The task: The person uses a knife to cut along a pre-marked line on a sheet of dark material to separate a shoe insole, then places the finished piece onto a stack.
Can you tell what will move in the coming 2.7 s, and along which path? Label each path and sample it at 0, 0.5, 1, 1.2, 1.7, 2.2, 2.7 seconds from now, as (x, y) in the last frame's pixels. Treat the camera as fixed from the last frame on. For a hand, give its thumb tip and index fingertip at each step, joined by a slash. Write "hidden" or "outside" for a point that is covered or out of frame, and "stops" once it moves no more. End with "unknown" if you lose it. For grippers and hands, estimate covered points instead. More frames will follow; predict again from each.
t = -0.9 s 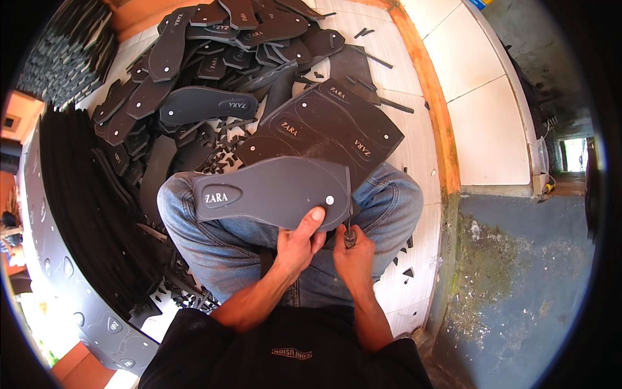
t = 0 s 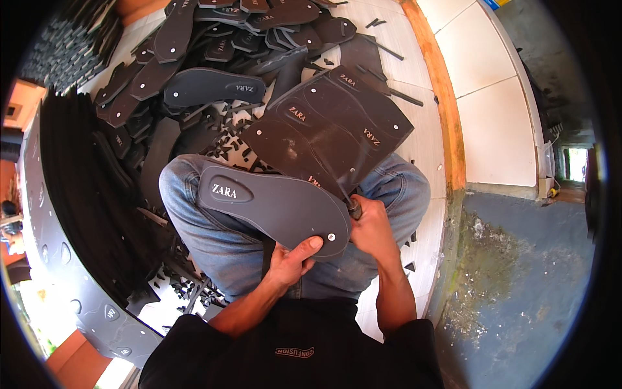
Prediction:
dark ZARA shoe insole: (275, 208) (264, 245) (271, 269) (270, 264) (268, 177) (265, 196) (189, 30)
knife with dark handle: (348, 201) (339, 240) (319, 224) (331, 189) (362, 239) (348, 240) (364, 221)
left hand: (317, 237)/(315, 230) (235, 187)/(245, 185) (283, 212)/(286, 209) (252, 196)/(258, 194) (303, 205)/(299, 196) (307, 232)/(305, 222) (227, 91)/(230, 88)
right hand: (343, 208)/(350, 212) (322, 249)/(334, 258) (312, 227)/(324, 233) (321, 200)/(329, 207) (351, 236)/(361, 251) (342, 243)/(350, 250) (351, 226)/(359, 239)

